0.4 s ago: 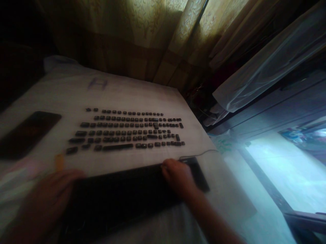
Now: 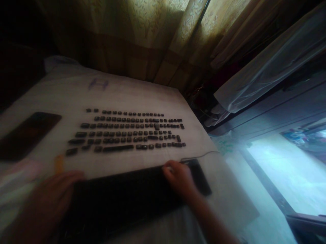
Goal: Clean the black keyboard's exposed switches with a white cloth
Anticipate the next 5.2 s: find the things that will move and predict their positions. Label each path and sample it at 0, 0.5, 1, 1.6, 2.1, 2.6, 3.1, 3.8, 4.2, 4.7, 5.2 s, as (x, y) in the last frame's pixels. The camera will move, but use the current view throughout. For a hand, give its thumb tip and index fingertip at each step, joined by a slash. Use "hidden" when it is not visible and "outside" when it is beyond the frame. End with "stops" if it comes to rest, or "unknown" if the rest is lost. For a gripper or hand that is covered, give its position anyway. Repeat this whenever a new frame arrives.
small white cleaning cloth: (170, 169) (171, 167) (167, 171) hidden hidden hidden (179, 185) (155, 172) (153, 174) (159, 172) (158, 171)
right hand: (166, 168)/(163, 170) (169, 167)/(167, 172) (166, 169)/(163, 173) (163, 173)/(162, 178) (162, 171)/(160, 174) (162, 171)/(160, 174) (170, 166)/(174, 176) (159, 172)/(156, 173) (157, 174)/(156, 175) (157, 171)/(155, 172) (161, 174)/(156, 177)

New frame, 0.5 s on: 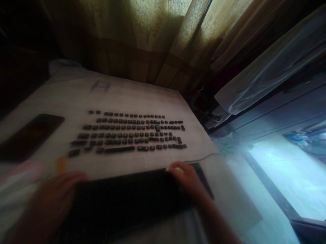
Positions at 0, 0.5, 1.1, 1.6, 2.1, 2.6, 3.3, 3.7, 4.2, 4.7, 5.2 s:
small white cleaning cloth: (172, 169) (168, 173) hidden hidden hidden (180, 187) (156, 174) (154, 176) (160, 174) stops
right hand: (170, 169)/(168, 174) (167, 171)/(164, 175) (164, 175)/(163, 180) (162, 173)/(161, 176) (163, 172)/(161, 176) (171, 168)/(175, 178) (160, 174)/(157, 175) (158, 176)/(157, 177) (158, 173)/(156, 174) (162, 176)/(157, 179) (159, 173)/(159, 177)

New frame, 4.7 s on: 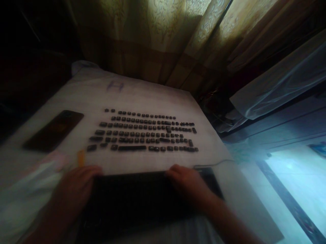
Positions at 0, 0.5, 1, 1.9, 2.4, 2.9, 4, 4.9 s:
small white cleaning cloth: (170, 174) (169, 174) (169, 173) (165, 175) (162, 176) (168, 203) (165, 201) (156, 225)
left hand: (90, 178)/(99, 174) (92, 177)/(100, 174) (91, 177)/(100, 174) (92, 177)/(101, 175) (90, 177)/(99, 172) (151, 212)/(154, 198) (165, 206)/(160, 205) (153, 228)/(156, 222)
right hand: (173, 177)/(168, 179) (170, 173)/(170, 177) (171, 172)/(170, 176) (164, 175)/(160, 179) (162, 175)/(161, 180) (167, 203)/(167, 200) (171, 204)/(161, 203) (163, 228)/(158, 230)

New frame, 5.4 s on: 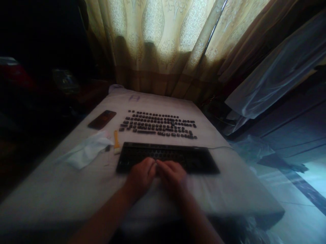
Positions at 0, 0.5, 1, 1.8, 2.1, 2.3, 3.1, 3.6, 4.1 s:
small white cleaning cloth: (156, 162) (157, 168) (159, 166) (158, 168) (157, 167) (158, 167) (160, 167) (159, 168) (160, 177)
right hand: (161, 167)/(156, 162) (160, 167)/(158, 166) (162, 167)/(159, 168) (162, 168)/(158, 168) (162, 168)/(158, 166) (161, 170)/(157, 165) (164, 165)/(159, 167) (162, 167)/(159, 170) (161, 168)/(158, 167)

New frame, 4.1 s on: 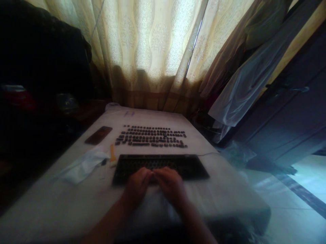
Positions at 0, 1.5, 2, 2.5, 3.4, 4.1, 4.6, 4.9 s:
small white cleaning cloth: (154, 183) (156, 186) (157, 184) (157, 185) (170, 173) stops
left hand: (151, 173)/(151, 181) (158, 169)/(157, 173) (159, 170)/(158, 170) (158, 170)/(155, 174) (132, 149)/(130, 148) (126, 151)/(127, 152) stops
right hand: (155, 175)/(152, 175) (159, 173)/(155, 170) (158, 171)/(154, 176) (158, 174)/(153, 175) (164, 156)/(162, 157) (162, 158)/(160, 160) stops

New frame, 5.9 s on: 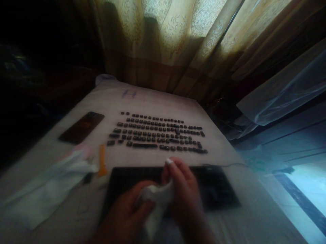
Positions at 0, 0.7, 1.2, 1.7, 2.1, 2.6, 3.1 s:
small white cleaning cloth: (158, 199) (158, 180) (157, 202) (164, 201) (163, 197) (162, 201) (163, 200)
left hand: (155, 201)/(158, 187) (156, 208)/(158, 193) (151, 190)/(145, 198) (156, 199)/(153, 199) (153, 197)/(146, 203) (151, 201)/(144, 201) (141, 196)/(135, 198)
right hand: (168, 160)/(166, 168) (161, 182)/(156, 184) (156, 203)/(153, 198) (158, 202)/(155, 204) (159, 196)/(154, 200) (151, 200)/(155, 203) (162, 199)/(161, 203)

